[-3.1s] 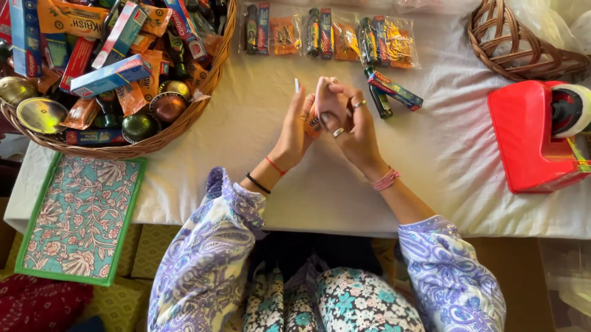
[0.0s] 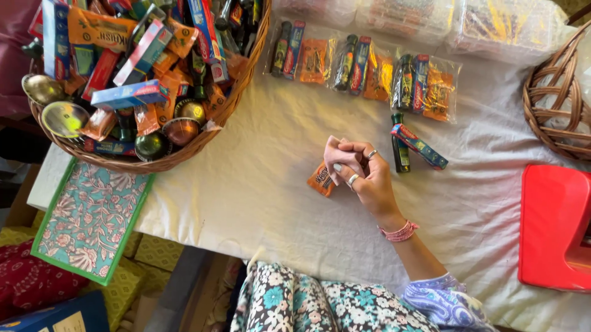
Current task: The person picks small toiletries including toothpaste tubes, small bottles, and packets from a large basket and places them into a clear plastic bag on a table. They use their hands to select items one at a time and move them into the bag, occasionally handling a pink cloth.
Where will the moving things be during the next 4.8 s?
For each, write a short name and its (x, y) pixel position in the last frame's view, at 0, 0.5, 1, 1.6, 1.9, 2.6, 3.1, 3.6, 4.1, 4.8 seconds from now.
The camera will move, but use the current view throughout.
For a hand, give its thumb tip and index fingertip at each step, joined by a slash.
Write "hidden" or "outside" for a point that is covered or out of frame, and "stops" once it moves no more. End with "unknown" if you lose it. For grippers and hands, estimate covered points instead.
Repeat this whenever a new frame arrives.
pink cloth: (340, 155) (337, 157) (340, 153) (367, 133) (333, 134) (333, 150) (354, 138) (331, 130) stops
orange soap packet: (322, 179) (322, 179) (322, 179) (340, 152) (340, 116) (342, 127) (351, 159) (319, 103) hidden hidden
right hand: (340, 166)/(342, 148) (337, 166)/(340, 149) (341, 162)/(343, 145) (364, 144)/(371, 126) (341, 164)/(328, 129) (336, 175)/(327, 159) (357, 137)/(362, 130) (330, 153)/(321, 132) (316, 163)/(311, 136) (334, 156)/(321, 131)

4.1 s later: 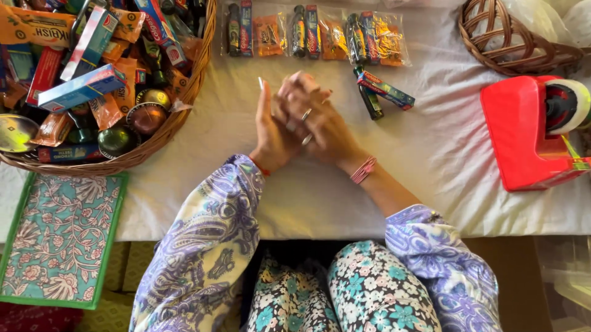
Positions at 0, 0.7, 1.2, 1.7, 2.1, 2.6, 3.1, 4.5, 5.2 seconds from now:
pink cloth: (295, 90) (298, 91) (335, 69) (326, 96) (310, 107) (304, 103) (304, 74) (318, 98) (307, 91)
orange soap packet: hidden hidden (298, 88) (291, 84) (285, 80) (279, 81) (284, 104) hidden (296, 92)
left hand: (262, 81)/(314, 80) (249, 72)/(308, 82) (298, 99)/(305, 81) (319, 118)/(321, 105) (294, 89)/(282, 79) (279, 86)/(259, 75) (261, 79)/(303, 82) (313, 106)/(320, 98) (279, 87)/(305, 81)
right hand: (291, 127)/(280, 98) (308, 115)/(291, 87) (342, 84)/(338, 68) (325, 86)/(326, 99) (309, 102)/(310, 87) (304, 105)/(305, 88) (294, 113)/(288, 76) (320, 95)/(318, 78) (312, 105)/(304, 100)

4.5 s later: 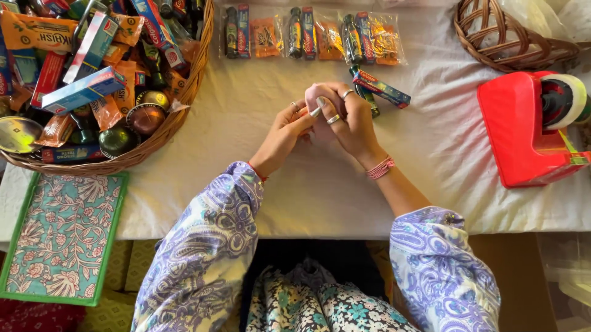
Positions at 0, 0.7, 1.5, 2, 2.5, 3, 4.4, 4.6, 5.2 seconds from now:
pink cloth: (319, 103) (308, 97) (321, 80) (326, 97) (312, 104) (308, 107) (291, 101) (320, 93) (364, 77)
orange soap packet: hidden (298, 98) (309, 118) (316, 130) (293, 91) (285, 86) hidden (302, 131) (236, 116)
small Colgate toothpaste box: (381, 89) (381, 89) (381, 89) (381, 89) (381, 89) (381, 89) (381, 89) (381, 89) (330, 102)
left hand: (315, 111)/(322, 103) (281, 93)/(307, 87) (305, 110)/(321, 105) (329, 129)/(333, 119) (301, 107)/(300, 90) (292, 101)/(288, 84) (257, 88)/(305, 88) (298, 102)/(317, 103) (283, 100)/(272, 72)
right hand: (321, 100)/(318, 84) (314, 110)/(306, 105) (306, 114)/(310, 77) (335, 83)/(327, 100) (309, 113)/(310, 109) (309, 113)/(312, 115) (286, 141)/(276, 112) (324, 105)/(308, 88) (369, 89)/(368, 69)

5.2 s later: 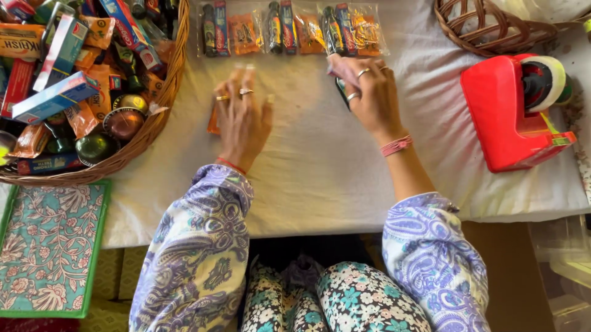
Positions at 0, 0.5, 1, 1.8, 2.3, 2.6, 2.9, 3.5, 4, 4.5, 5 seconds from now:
pink cloth: (343, 69) (294, 77) (292, 83) (281, 93) (281, 88) (272, 102) (310, 74) (278, 90) (283, 85) (308, 64) (319, 62)
small Colgate toothpaste box: (309, 96) (271, 108) (274, 109) (270, 101) (267, 96) (275, 89) (285, 101) (282, 81) (284, 96) (286, 111) (301, 103)
left hand: (263, 97)/(249, 69) (233, 82)/(284, 89) (250, 89)/(284, 92) (244, 87)/(288, 94) (230, 82)/(285, 88) (229, 83)/(282, 82) (236, 86)/(288, 88) (246, 87)/(279, 88) (259, 89)/(291, 90) (266, 95)/(291, 91) (302, 126)/(303, 102)
right hand: (348, 81)/(345, 60) (288, 115)/(279, 89) (292, 110)/(289, 83) (273, 130)/(261, 110) (273, 137)/(258, 106) (278, 135)/(268, 114) (301, 110)/(295, 80) (283, 134)/(274, 127) (287, 136)/(267, 127) (298, 112)/(283, 92) (319, 90)/(309, 67)

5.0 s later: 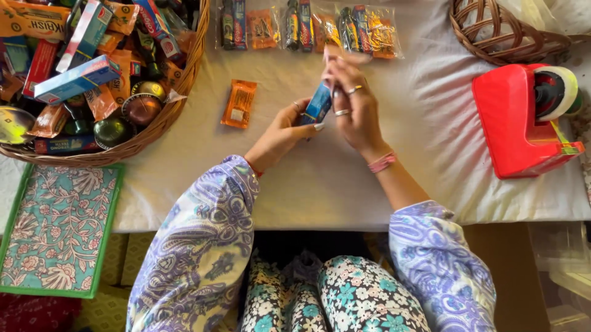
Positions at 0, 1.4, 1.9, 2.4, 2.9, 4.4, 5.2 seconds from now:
pink cloth: (340, 61) (288, 101) (285, 104) (281, 103) (286, 94) (345, 91) (308, 84)
small Colgate toothpaste box: (319, 101) (291, 80) (279, 77) (279, 77) (277, 72) (251, 121) (262, 112)
small dark green bottle: (360, 89) (360, 89) (360, 89) (360, 89) (360, 89) hidden (299, 101)
left hand: (317, 124)/(320, 100) (253, 78)/(305, 81) (260, 82)/(299, 79) (266, 84)/(295, 75) (269, 87)/(293, 73) (300, 111)/(293, 75) (287, 102)/(300, 81)
right hand: (337, 89)/(330, 66) (293, 149)/(274, 139) (290, 138)/(276, 121) (291, 138)/(276, 122) (296, 134)/(278, 114) (345, 97)/(352, 77) (311, 116)/(309, 83)

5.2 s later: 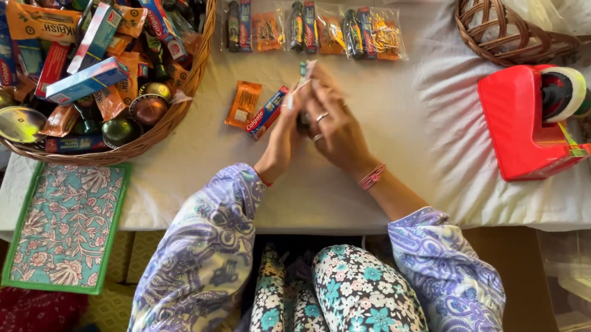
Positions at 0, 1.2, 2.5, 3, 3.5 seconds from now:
pink cloth: (312, 83) (306, 86) (333, 99) (429, 80) (423, 100)
small dark green bottle: (304, 100) (292, 89) (315, 119) (319, 116) (327, 111)
left hand: (291, 101)/(305, 80) (265, 90)/(296, 86) (319, 122)/(315, 101) (324, 137)/(325, 109) (324, 133)/(325, 108)
right hand: (316, 115)/(313, 82) (307, 130)/(293, 98) (339, 93)/(338, 82) (404, 98)/(420, 79) (532, 247)/(539, 254)

